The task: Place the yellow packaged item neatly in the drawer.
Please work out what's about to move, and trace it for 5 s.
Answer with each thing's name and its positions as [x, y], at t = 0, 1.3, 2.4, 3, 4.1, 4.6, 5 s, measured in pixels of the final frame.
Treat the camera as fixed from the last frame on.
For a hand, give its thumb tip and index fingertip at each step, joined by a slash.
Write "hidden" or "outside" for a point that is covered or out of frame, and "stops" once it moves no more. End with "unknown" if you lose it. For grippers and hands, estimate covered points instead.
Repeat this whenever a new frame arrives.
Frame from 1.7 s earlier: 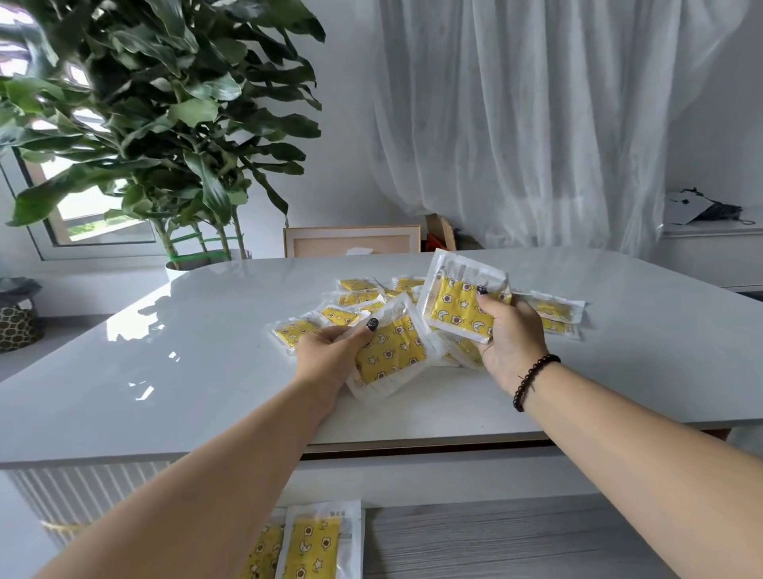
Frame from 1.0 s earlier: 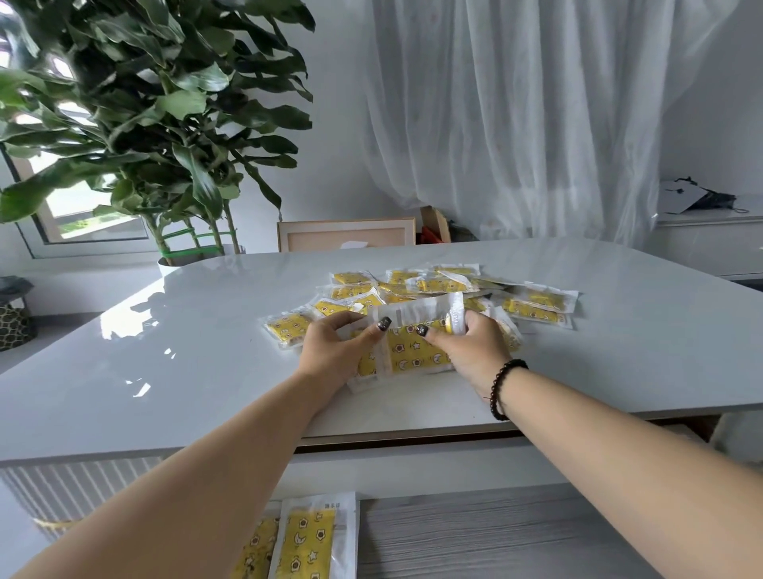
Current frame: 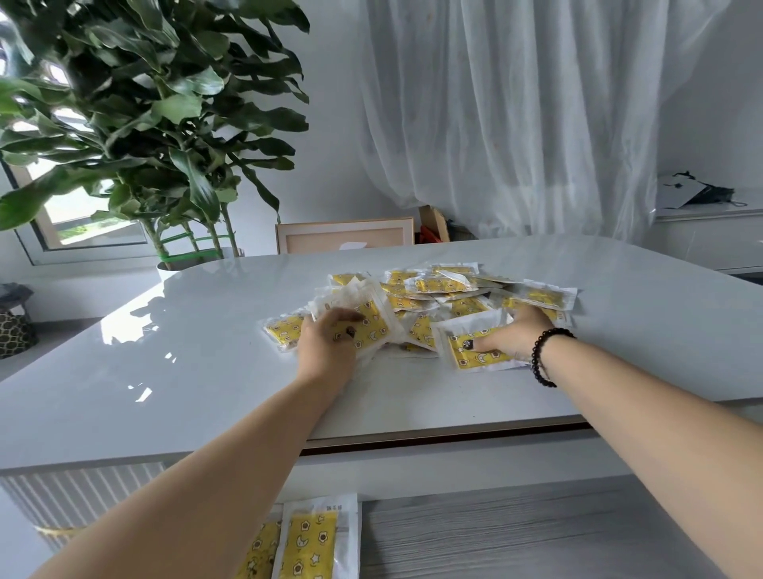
bunch of yellow packets: [360, 320] [364, 323] [375, 345] [386, 343] [381, 351] [372, 360] [346, 369]
bunch of yellow packets: [479, 341] [474, 325] [426, 335] [420, 340] [445, 345] [432, 341] [440, 356]
left hand: [338, 341]/[362, 310] [347, 342]/[374, 321] [394, 333]/[382, 353] [397, 351]/[390, 343] [385, 346]/[374, 336] [382, 346]/[376, 317] [348, 363]/[345, 327]
right hand: [466, 343]/[508, 314] [467, 326]/[477, 301] [425, 328]/[454, 310] [419, 340]/[416, 304] [439, 335]/[442, 333] [436, 349]/[432, 324] [436, 363]/[442, 330]

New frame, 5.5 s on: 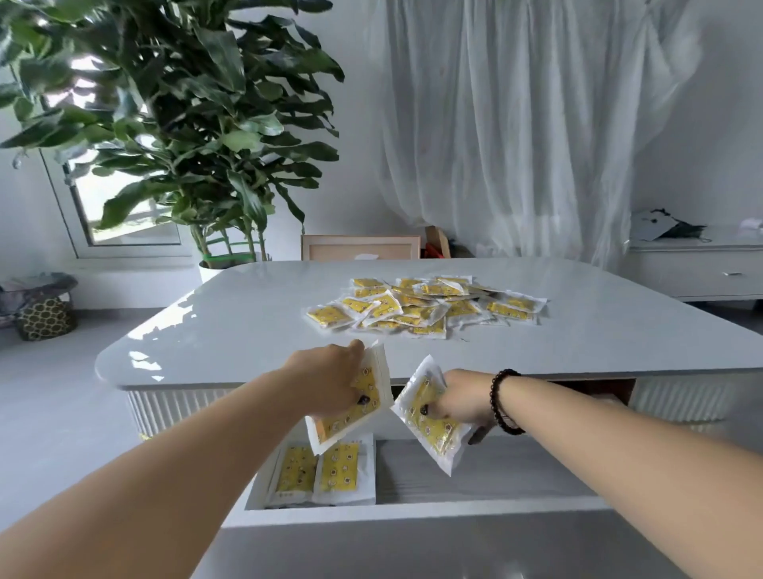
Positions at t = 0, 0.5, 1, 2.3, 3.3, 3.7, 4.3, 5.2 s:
bunch of yellow packets: [354, 400] [322, 418] [308, 430] [377, 384] hidden hidden [434, 468] [434, 468]
bunch of yellow packets: [430, 413] [388, 453] [391, 470] [382, 469] stops
left hand: [358, 386]/[350, 364] [328, 401]/[319, 381] [315, 408]/[304, 393] [368, 411]/[355, 393] [354, 434]/[362, 412] [349, 445]/[358, 426] [375, 378]/[379, 367] [387, 315]/[374, 299]
right hand: [426, 409]/[427, 411] [390, 438]/[399, 444] [393, 451]/[396, 449] [411, 391]/[415, 374] unknown

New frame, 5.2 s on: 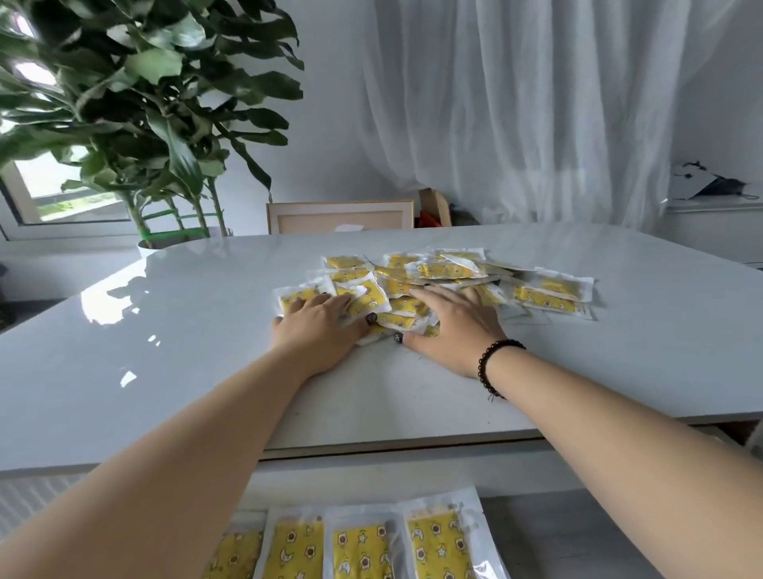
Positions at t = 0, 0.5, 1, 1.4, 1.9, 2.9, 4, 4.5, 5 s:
bunch of yellow packets: hidden hidden hidden [404, 314] [438, 299] [406, 310] [389, 310] [374, 314] [405, 290]
yellow packet in clear wrapper: [300, 297] [340, 300] [359, 312] [343, 311] [324, 309] [316, 296] hidden hidden hidden
left hand: [369, 313]/[350, 288] [338, 301]/[324, 273] [384, 339]/[344, 277] [379, 314]/[353, 269] [337, 316]/[292, 286] [289, 292]/[268, 257] [367, 348]/[360, 328] [370, 345]/[378, 317] [364, 339]/[347, 288]
right hand: [402, 331]/[407, 286] [420, 317]/[425, 300] [408, 310]/[418, 300] [426, 303]/[432, 312] [479, 285]/[476, 282] [415, 319]/[420, 281] [407, 320]/[431, 269] [405, 324]/[414, 297] [421, 304]/[431, 290]

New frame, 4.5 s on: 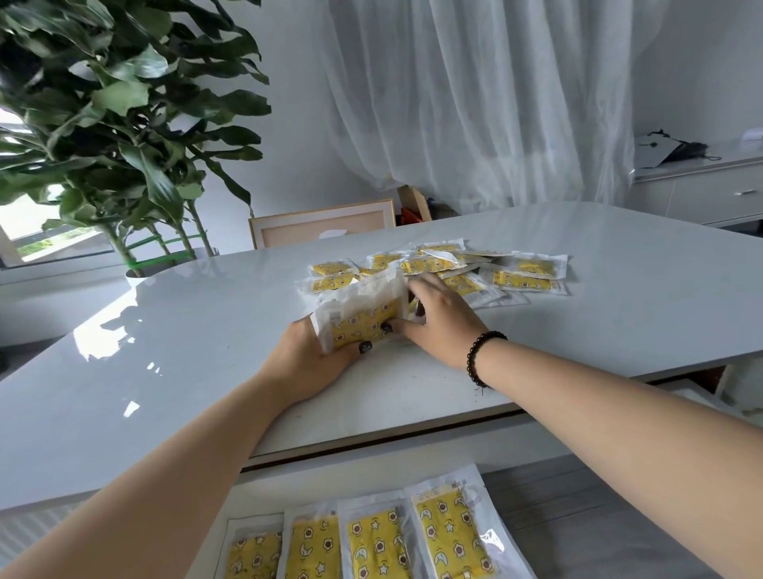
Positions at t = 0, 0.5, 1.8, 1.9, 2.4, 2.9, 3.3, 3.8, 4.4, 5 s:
bunch of yellow packets: [361, 316] [387, 290] [457, 265] [458, 265] [453, 264] [456, 305] [513, 310] [509, 326] [488, 324] [469, 352]
bunch of yellow packets: hidden [339, 317] [316, 318] [329, 314] [333, 314] [364, 319] [373, 311] [412, 311] [382, 318] [324, 309]
left hand: [361, 346]/[365, 318] [355, 341]/[334, 294] [328, 351]/[302, 346] [338, 350]/[314, 345] [328, 352]/[315, 345] [359, 351]/[354, 353] [375, 346]/[361, 345] [393, 343]/[363, 342] [363, 340]/[352, 343] [294, 329]/[281, 331]
right hand: [391, 322]/[397, 295] [403, 301]/[411, 287] [461, 271]/[481, 265] [460, 271]/[478, 266] [456, 273]/[470, 270] [462, 316]/[486, 297] [523, 316]/[538, 303] [517, 333]/[530, 317] [499, 331]/[513, 314] [499, 361]/[507, 281]

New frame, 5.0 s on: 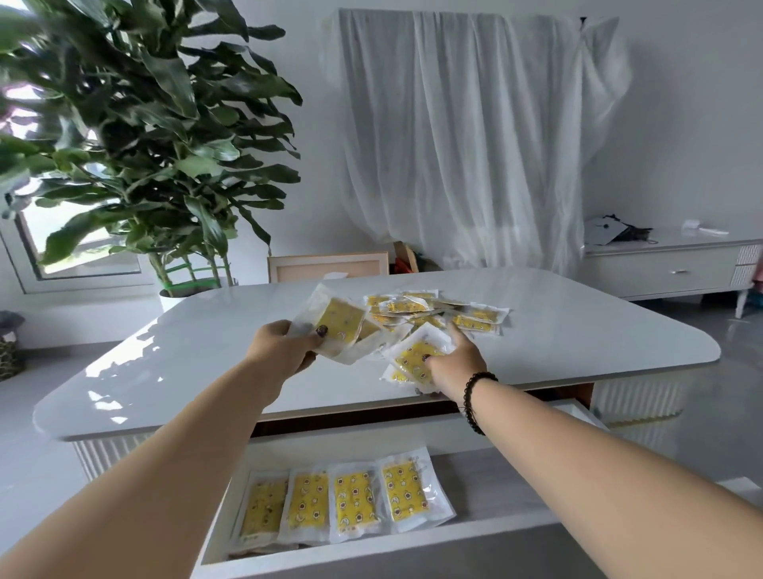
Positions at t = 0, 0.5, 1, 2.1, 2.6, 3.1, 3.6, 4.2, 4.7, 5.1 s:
bunch of yellow packets: [418, 357] [394, 374] [371, 373] [374, 411] [391, 396] [389, 390] [380, 352] [381, 342] [384, 355] [411, 318]
bunch of yellow packets: [339, 324] [338, 343] [272, 343] [317, 368] [330, 380] [330, 360] [332, 369] [322, 367] [328, 365] [328, 363]
left hand: [321, 333]/[314, 333] [313, 368]/[312, 357] [237, 328]/[238, 321] [297, 358]/[286, 349] [321, 407]/[315, 373] [325, 381]/[315, 354] [342, 352]/[335, 343] [323, 369]/[319, 351] [325, 369]/[323, 350] [343, 350]/[309, 293]
right hand: [433, 361]/[444, 318] [379, 363]/[374, 371] [372, 376]/[372, 375] [360, 385]/[372, 398] [380, 378]/[383, 392] [373, 374]/[378, 384] [366, 360]/[364, 355] [385, 349]/[384, 298] [390, 359]/[395, 349] [402, 327]/[407, 310]

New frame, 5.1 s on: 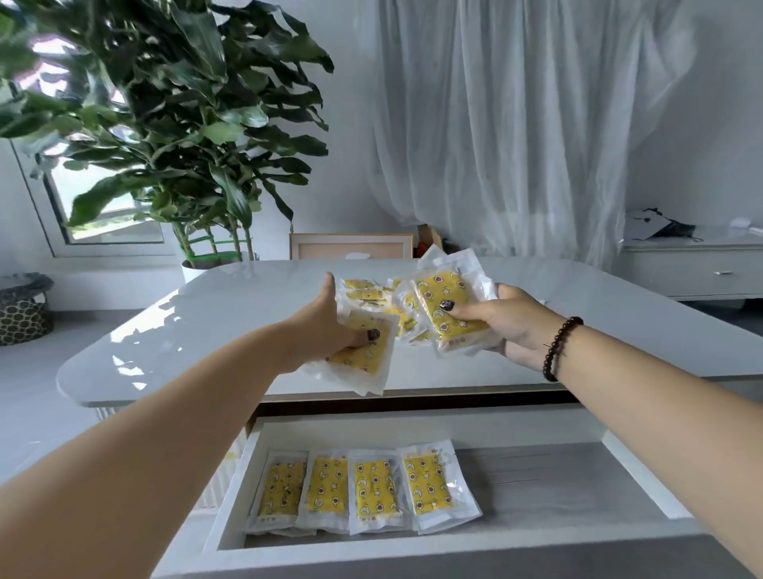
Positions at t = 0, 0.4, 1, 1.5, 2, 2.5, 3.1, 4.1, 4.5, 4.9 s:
bunch of yellow packets: [451, 304] [470, 368] [483, 363] [469, 403] [464, 339] [445, 349] [488, 407] [482, 471] [490, 484] [490, 484]
bunch of yellow packets: [358, 347] [375, 394] [364, 408] [386, 442] [377, 359] [371, 355] [379, 424] [403, 481] [405, 473] [419, 486]
left hand: [375, 334]/[340, 271] [395, 375]/[405, 368] [372, 383]/[376, 386] [413, 399]/[415, 405] [382, 343]/[399, 282] [376, 347]/[377, 318] [385, 415]/[392, 378] [410, 471]/[395, 433] [414, 464]/[396, 433] [432, 483]/[418, 459]
right hand: [442, 313]/[445, 296] [453, 360]/[445, 312] [466, 359]/[464, 342] [450, 391]/[452, 368] [444, 338]/[461, 321] [444, 342]/[433, 330] [460, 401]/[466, 376] [478, 465]/[483, 469] [467, 431]/[477, 414] [439, 466]/[434, 461]

